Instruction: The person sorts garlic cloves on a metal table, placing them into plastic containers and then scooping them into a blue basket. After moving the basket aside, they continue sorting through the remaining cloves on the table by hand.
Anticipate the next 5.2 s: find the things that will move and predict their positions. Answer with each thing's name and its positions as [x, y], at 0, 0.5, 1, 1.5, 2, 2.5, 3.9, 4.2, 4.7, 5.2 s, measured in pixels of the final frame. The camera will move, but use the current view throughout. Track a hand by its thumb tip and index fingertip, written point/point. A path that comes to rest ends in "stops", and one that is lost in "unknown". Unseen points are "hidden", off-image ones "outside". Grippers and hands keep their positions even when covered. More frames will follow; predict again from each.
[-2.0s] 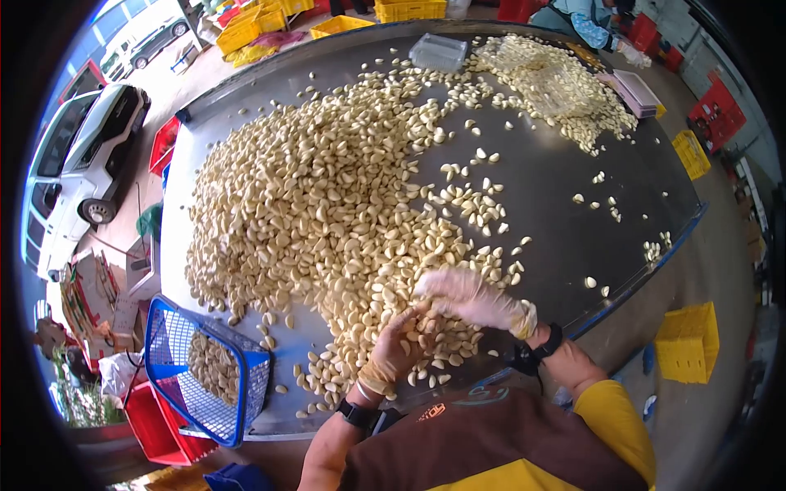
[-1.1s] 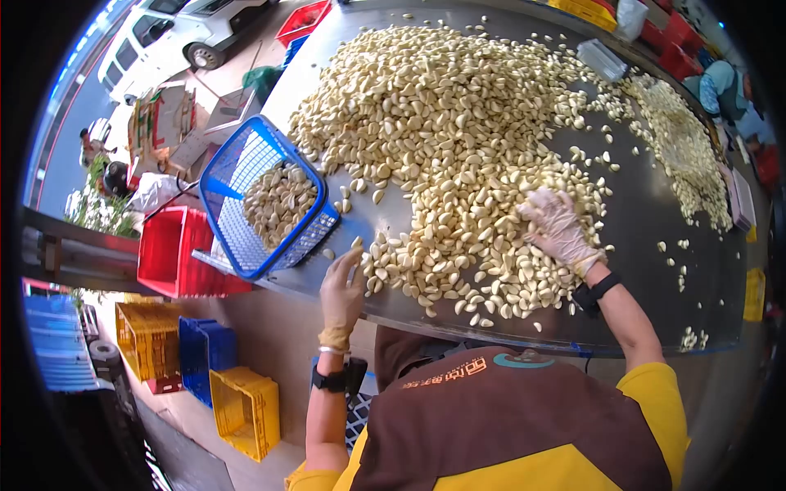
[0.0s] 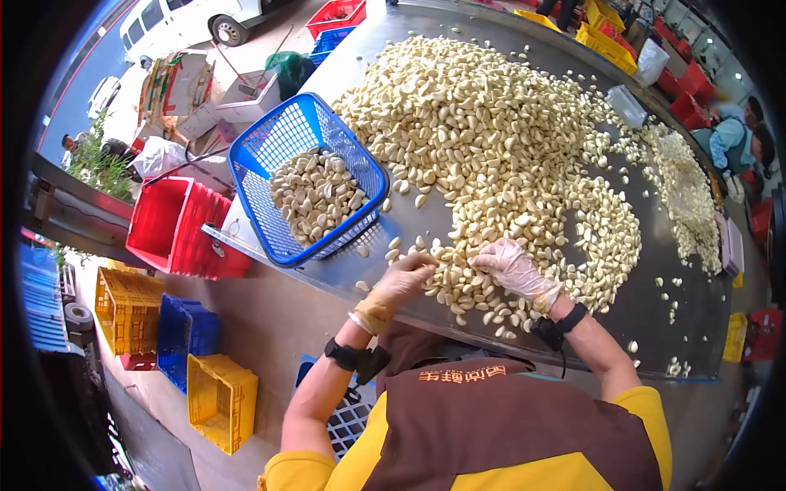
batch of peeled garlic cloves: [528, 243] [528, 243] [528, 243] [528, 243] [528, 243] [533, 248] [575, 225] [569, 229] [578, 230] [574, 236]
left hand: [433, 267]/[437, 264] [482, 271]/[480, 282] [471, 270]/[463, 263] [522, 284]/[510, 277] [461, 265]/[461, 272] [382, 259]/[391, 236] [430, 267]/[409, 256] [473, 265]/[453, 248] [592, 281]/[586, 259] [490, 200]/[496, 195]
right hand: [481, 269]/[475, 264] [494, 269]/[487, 266] [552, 299]/[547, 293] [529, 279]/[518, 268] [487, 273]/[477, 251] [470, 312]/[450, 288] [603, 259]/[607, 239] [518, 252]/[517, 246] [606, 264]/[606, 258] [530, 197]/[531, 168]

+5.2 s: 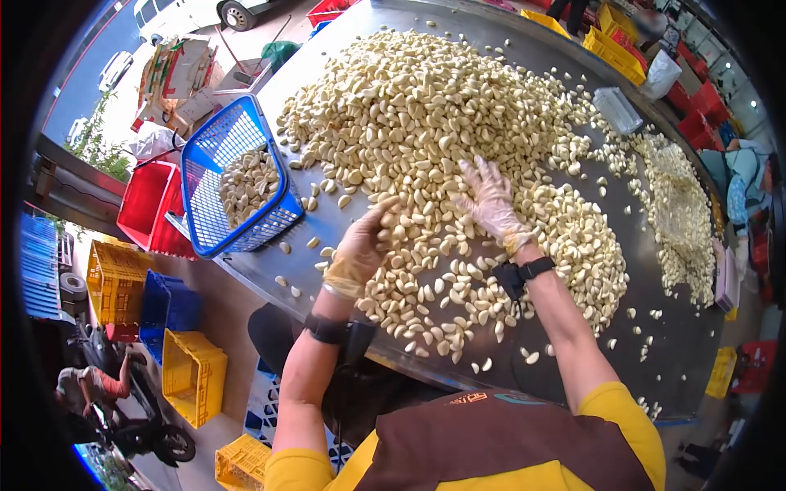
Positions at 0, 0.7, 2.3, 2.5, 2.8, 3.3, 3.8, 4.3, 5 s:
batch of peeled garlic cloves: [522, 252] [535, 263] [560, 275] [556, 285] [561, 273] [547, 275] stops
handful of garlic cloves: [391, 221] [337, 221] [467, 270] [506, 267] [480, 281] [540, 295] [516, 262] [513, 261] [501, 245]
left hand: [389, 207]/[402, 201] [329, 207]/[335, 193] [481, 265]/[480, 267] [496, 257]/[507, 258] [488, 271]/[492, 268] [547, 276]/[556, 282] [514, 245]/[527, 249] [513, 243]/[521, 243] [498, 229]/[508, 228]
right hand: [456, 205]/[463, 171] [374, 314]/[346, 294] [520, 370]/[512, 340] [552, 274]/[561, 246] [523, 353]/[513, 324] [610, 268]/[614, 261] [582, 231]/[594, 211] [584, 220]/[587, 220] [551, 234]/[570, 208]

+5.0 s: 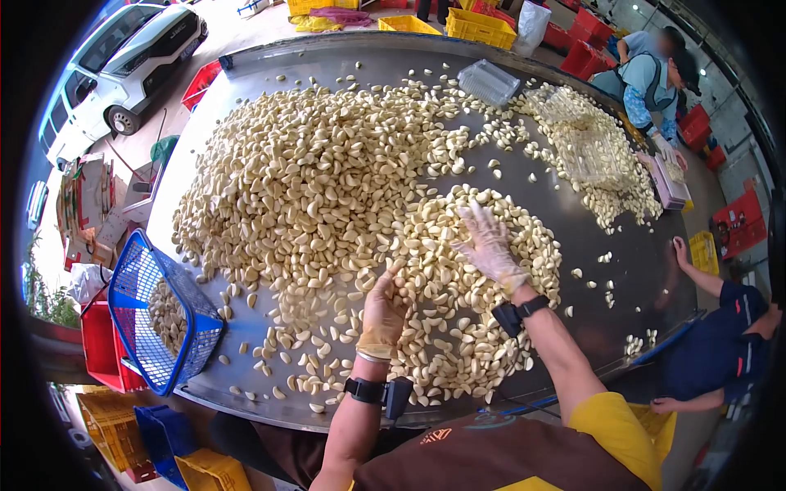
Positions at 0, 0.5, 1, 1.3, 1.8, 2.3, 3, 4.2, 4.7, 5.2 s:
batch of peeled garlic cloves: [467, 282] [461, 295] [461, 295] [461, 295] [484, 295] [479, 288] [478, 298] [477, 316] [497, 305] [497, 305]
handful of garlic cloves: [400, 286] [379, 282] [377, 282] [365, 282] [424, 298] [455, 315] [426, 292] hidden [421, 331] [460, 330]
left hand: [390, 272]/[402, 266] [363, 270]/[374, 260] [359, 271]/[369, 260] [349, 272]/[356, 261] [410, 281]/[422, 274] [447, 299]/[460, 291] [411, 280]/[423, 276] [443, 298]/[447, 287] [417, 312]/[425, 301] [461, 312]/[472, 308]
right hand: [452, 248]/[462, 213] [432, 271]/[422, 259] [421, 274]/[412, 258] [410, 279]/[397, 274] [507, 278]/[523, 248] [501, 256]/[505, 253] [437, 258]/[445, 224] [506, 284]/[508, 253] [524, 326]/[518, 310] [535, 255]/[533, 247]

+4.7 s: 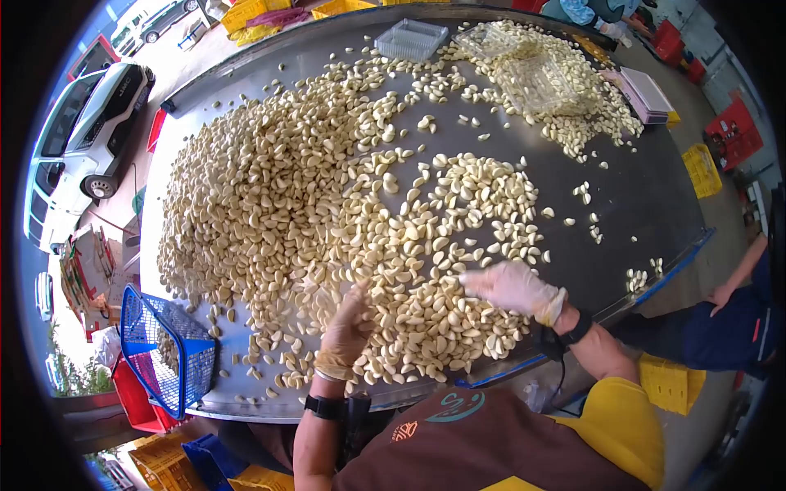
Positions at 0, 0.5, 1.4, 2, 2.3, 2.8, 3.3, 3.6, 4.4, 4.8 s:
batch of peeled garlic cloves: [442, 270] [453, 267] [454, 255] [466, 250] [460, 245] [460, 245] [460, 245] [460, 245] [460, 245] [427, 278]
handful of garlic cloves: [366, 312] [406, 304] [431, 289] [425, 290] [447, 294] [448, 289] [423, 296] [438, 289] hidden hidden
left hand: [354, 295]/[366, 281] [400, 285]/[417, 278] [422, 273]/[435, 265] [420, 282]/[427, 270] [437, 282]/[447, 276] [440, 277]/[453, 272] [415, 283]/[428, 274] [425, 275]/[441, 268] [134, 347]/[129, 339] [213, 326]/[188, 308]
right hand: [476, 287]/[469, 271] [486, 204]/[481, 196] [449, 207]/[449, 202] [460, 276]/[450, 241] [502, 142]/[500, 137] [499, 145]/[500, 144] [476, 131]/[479, 133] [466, 220]/[454, 215] [520, 241]/[516, 231] [479, 317]/[459, 289]

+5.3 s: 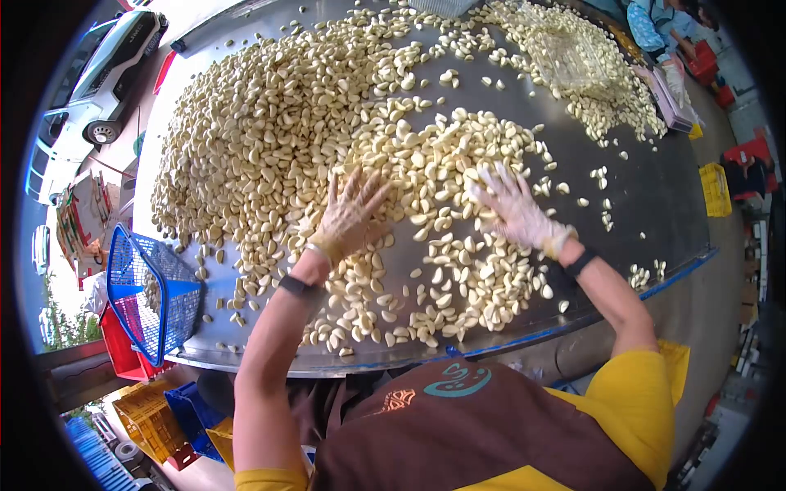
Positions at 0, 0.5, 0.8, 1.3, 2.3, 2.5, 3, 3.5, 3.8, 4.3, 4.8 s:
batch of peeled garlic cloves: [442, 215] [450, 209] [444, 206] [433, 220] [427, 252] [412, 260] [412, 275] [412, 275] [412, 275] [412, 275] [379, 273]
left hand: [395, 236]/[399, 191] [434, 330]/[467, 314] [388, 219]/[386, 181] [443, 320]/[462, 294] [262, 244]/[237, 234] [301, 279]/[279, 252] [297, 316]/[288, 299] [377, 275]/[378, 272] [379, 263]/[373, 263] [279, 314]/[302, 308] [130, 303]/[126, 298]
right hand: [480, 237]/[469, 196] [508, 323]/[481, 316] [494, 201]/[482, 169] [508, 256]/[491, 227] [431, 139]/[427, 133] [382, 151]/[376, 137] [370, 249]/[369, 244] [422, 223]/[413, 223] [409, 256]/[403, 258] [287, 324]/[266, 307] [344, 292]/[342, 285]

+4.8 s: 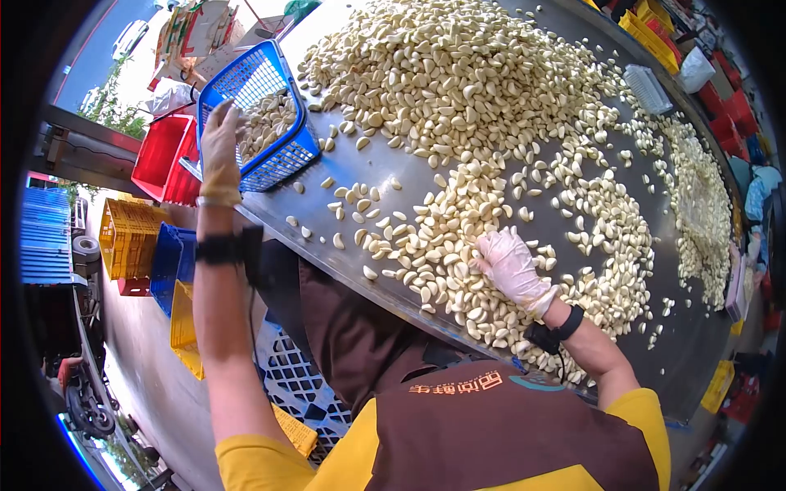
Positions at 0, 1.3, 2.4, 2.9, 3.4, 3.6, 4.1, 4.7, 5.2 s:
batch of peeled garlic cloves: [522, 264] [571, 288] [639, 298] [635, 300] [651, 324] [651, 320] [654, 320] [655, 326] [650, 326]
left hand: [243, 111]/[237, 104] [495, 320]/[502, 292] [532, 271]/[535, 256] [583, 278]/[596, 262] [503, 217]/[508, 213] [497, 223]/[505, 220] [523, 235]/[531, 228] [587, 305]/[587, 318] [579, 313]/[580, 324]
right hand: [478, 259]/[483, 252] [568, 305]/[561, 288] [561, 328]/[572, 302] [635, 277]/[644, 267] [536, 368]/[538, 362] [592, 376]/[595, 373] [634, 304]/[635, 299] [608, 342]/[614, 335] [600, 331]/[600, 331]

